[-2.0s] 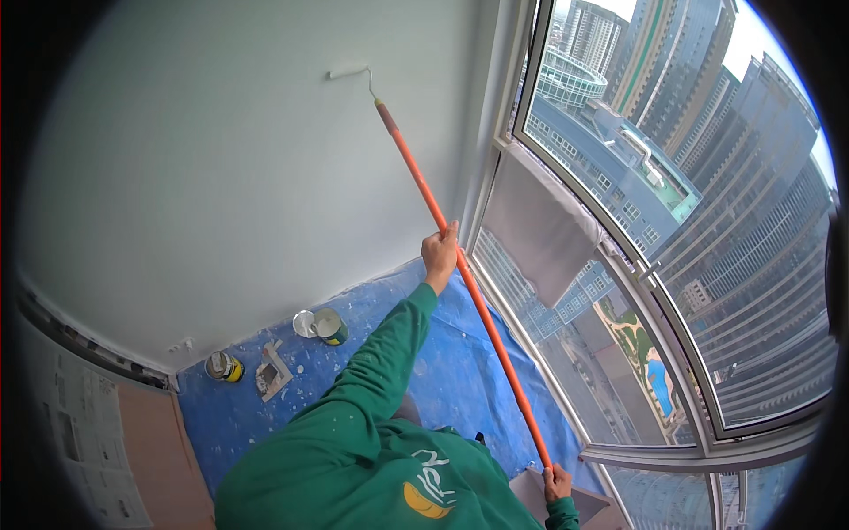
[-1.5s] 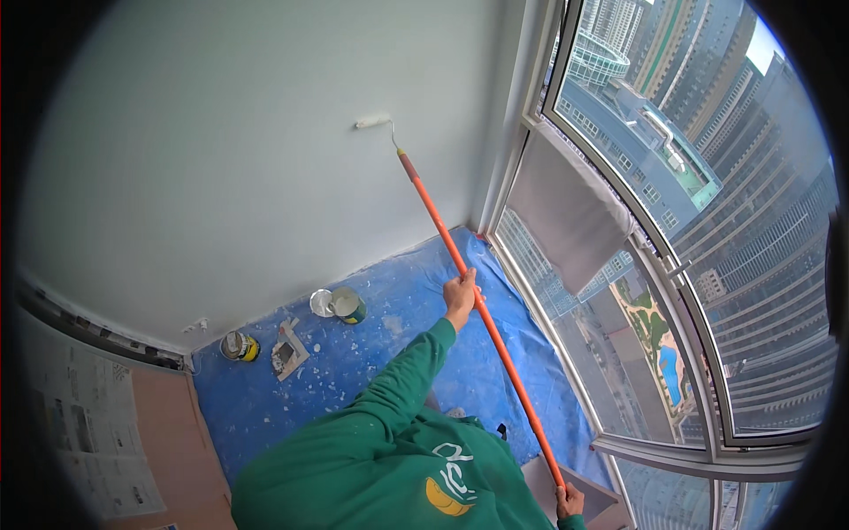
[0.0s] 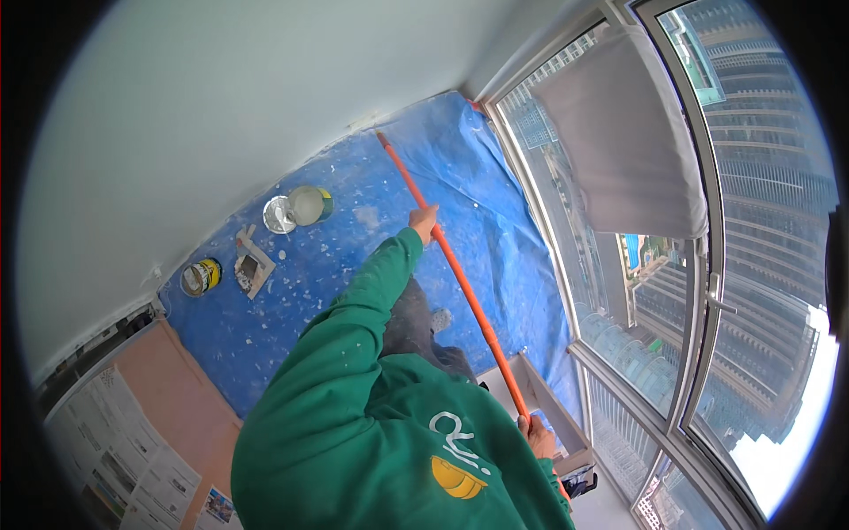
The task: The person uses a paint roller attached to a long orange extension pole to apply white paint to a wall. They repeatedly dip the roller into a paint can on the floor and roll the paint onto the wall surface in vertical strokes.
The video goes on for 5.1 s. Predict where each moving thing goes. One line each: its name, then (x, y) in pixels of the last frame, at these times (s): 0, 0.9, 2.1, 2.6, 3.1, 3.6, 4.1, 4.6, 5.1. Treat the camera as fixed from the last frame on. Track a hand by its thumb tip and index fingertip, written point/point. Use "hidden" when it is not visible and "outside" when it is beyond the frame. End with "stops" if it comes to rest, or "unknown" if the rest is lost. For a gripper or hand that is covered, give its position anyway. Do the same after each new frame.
paint roller on orange extension pole: (459, 274) (428, 289) (478, 345) (451, 338) (438, 368) (455, 372) (422, 342) (413, 309) (416, 301)
left hand: (436, 204)/(433, 215) (408, 225)/(403, 235) (503, 404)/(491, 398) (495, 452)/(481, 415) (477, 413)/(466, 402) (391, 366)/(388, 361) (289, 318)/(290, 323) (277, 254)/(272, 259) (285, 218)/(282, 221)
right hand: (522, 418)/(527, 426) (495, 432)/(502, 431) (512, 453)/(516, 452) (521, 450)/(524, 446) (488, 435)/(488, 425) (488, 424)/(494, 421) (452, 410)/(460, 411) (444, 395)/(455, 404) (448, 387)/(457, 396)

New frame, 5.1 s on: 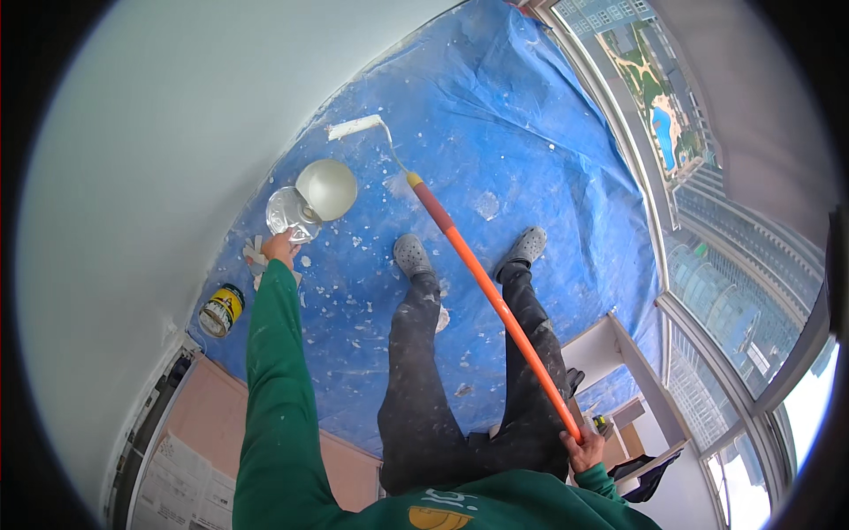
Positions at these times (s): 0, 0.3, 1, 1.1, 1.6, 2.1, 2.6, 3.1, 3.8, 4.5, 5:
paint roller on orange extension pole: (505, 313) (538, 297) (560, 308) (567, 307) (696, 300) (709, 287) (693, 292) (691, 299) (685, 341) (661, 348) (663, 352)
open green-yellow paint can with foil flap: (325, 191) (356, 156) (376, 138) stops
left hand: (290, 226)/(288, 230) (327, 174)/(323, 176) (349, 246)/(346, 246) (358, 297)/(360, 298) (459, 446)/(460, 447) (434, 436)/(441, 432) (418, 443)/(422, 436) (411, 445)/(415, 437) (384, 442)/(389, 438) (380, 440)/(383, 434) (379, 428)/(383, 428)
right hand: (564, 434)/(574, 439) (587, 431)/(593, 434) (611, 398)/(619, 393) (609, 378)/(617, 369) (595, 251)/(591, 235) (595, 251)/(589, 229) (596, 264)/(590, 240) (593, 270)/(588, 246) (605, 310)/(600, 287) (582, 311)/(581, 293) (585, 313)/(581, 296)

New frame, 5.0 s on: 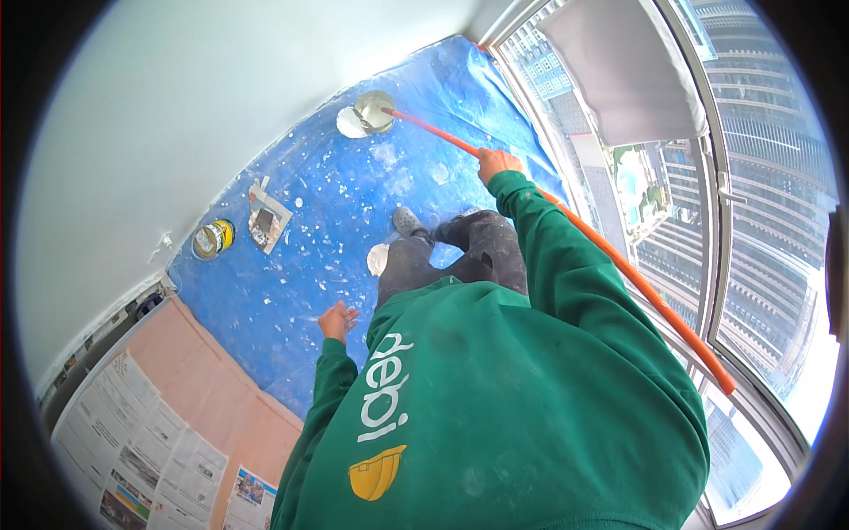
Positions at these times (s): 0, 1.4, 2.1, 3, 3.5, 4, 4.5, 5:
paint roller on orange extension pole: (547, 197) (534, 200) (650, 66) (696, 18) hidden hidden hidden (753, 34)
left hand: (341, 301)/(343, 305) (473, 214)/(468, 213) (683, 128)/(671, 125) unknown
right hand: (485, 163)/(483, 160) (592, 251)/(578, 248) (641, 264)/(624, 253) (632, 240)/(617, 231) (689, 183)/(677, 162) (790, 136)/(775, 113) unknown

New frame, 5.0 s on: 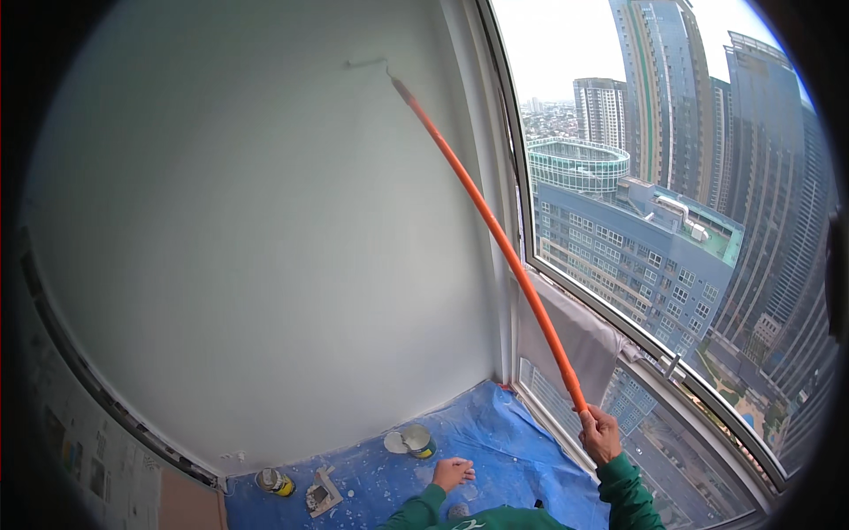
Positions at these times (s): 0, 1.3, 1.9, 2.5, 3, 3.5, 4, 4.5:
paint roller on orange extension pole: (509, 253) (526, 428) (515, 442) (503, 438) (500, 439) (513, 437) (498, 376) (490, 417)
left hand: (471, 462)/(471, 465) (532, 432)/(538, 439) (521, 440)/(524, 449) (504, 429)/(503, 442) (511, 435)/(508, 447) (534, 444)/(531, 456) (519, 402)/(519, 406) (512, 448)/(512, 451)
right hand: (584, 413)/(575, 413) outside (589, 525)/(591, 526) (551, 480)/(553, 486) (562, 506)/(566, 513) outside (586, 526)/(585, 524) outside

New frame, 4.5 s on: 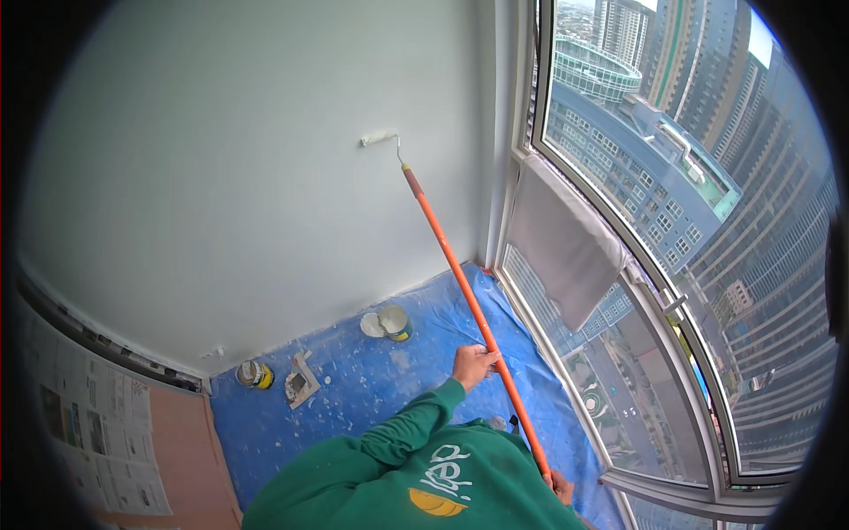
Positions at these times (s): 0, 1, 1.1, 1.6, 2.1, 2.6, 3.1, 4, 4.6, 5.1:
paint roller on orange extension pole: (478, 311) (456, 176) (450, 198) (453, 73) outside (455, 68) (461, 209) (493, 62) outside (507, 93)
left hand: (499, 353)/(498, 355) (476, 221)/(476, 222) (473, 245)/(473, 245) (451, 57)/(450, 70) outside (443, 15)/(427, 32) (491, 254)/(485, 263) (489, 18)/(493, 48) outside (499, 43)/(488, 61)
right hand: (545, 476)/(544, 473) (523, 395)/(518, 390) (521, 415)/(518, 406) (517, 280)/(514, 279) (476, 89)/(473, 104) (505, 233)/(507, 236) (524, 413)/(524, 399) (526, 190)/(529, 195) (511, 65)/(510, 79) (563, 298)/(560, 300)

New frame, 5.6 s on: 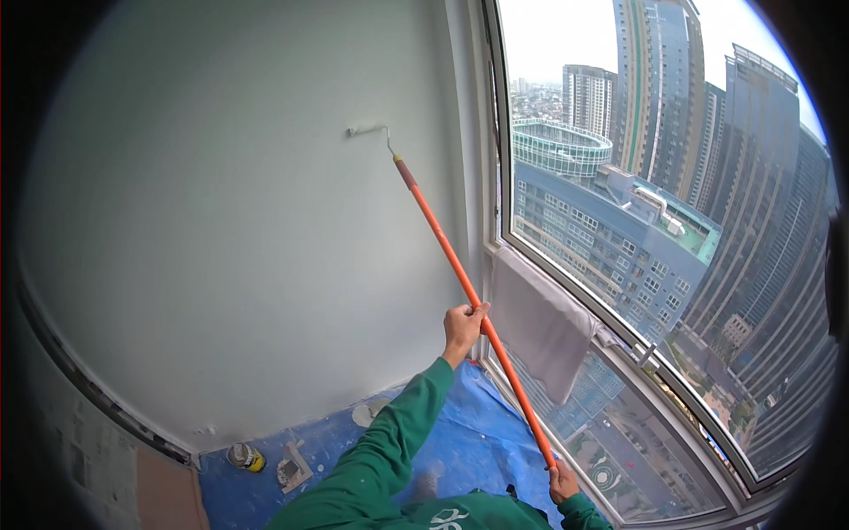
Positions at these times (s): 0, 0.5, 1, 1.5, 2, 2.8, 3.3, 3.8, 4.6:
paint roller on orange extension pole: (475, 301) (468, 211) (450, 85) (456, 77) (474, 210) (490, 340) (502, 392) (497, 412) (475, 411)
left hand: (489, 302)/(483, 317) (464, 176)/(462, 198) (460, 94)/(458, 115) (467, 84)/(458, 99) (472, 179)/(458, 196) (503, 337)/(498, 349) (507, 385)/(504, 397) (500, 401)/(498, 414) (466, 393)/(464, 401)
right hand: (553, 466)/(550, 468) (527, 367)/(523, 372) (496, 206)/(494, 220) (502, 195)/(499, 208) (537, 376)/(534, 382) (573, 482)/(571, 485) (588, 506)/(591, 510) (585, 508)/(588, 511) (519, 452)/(526, 459)

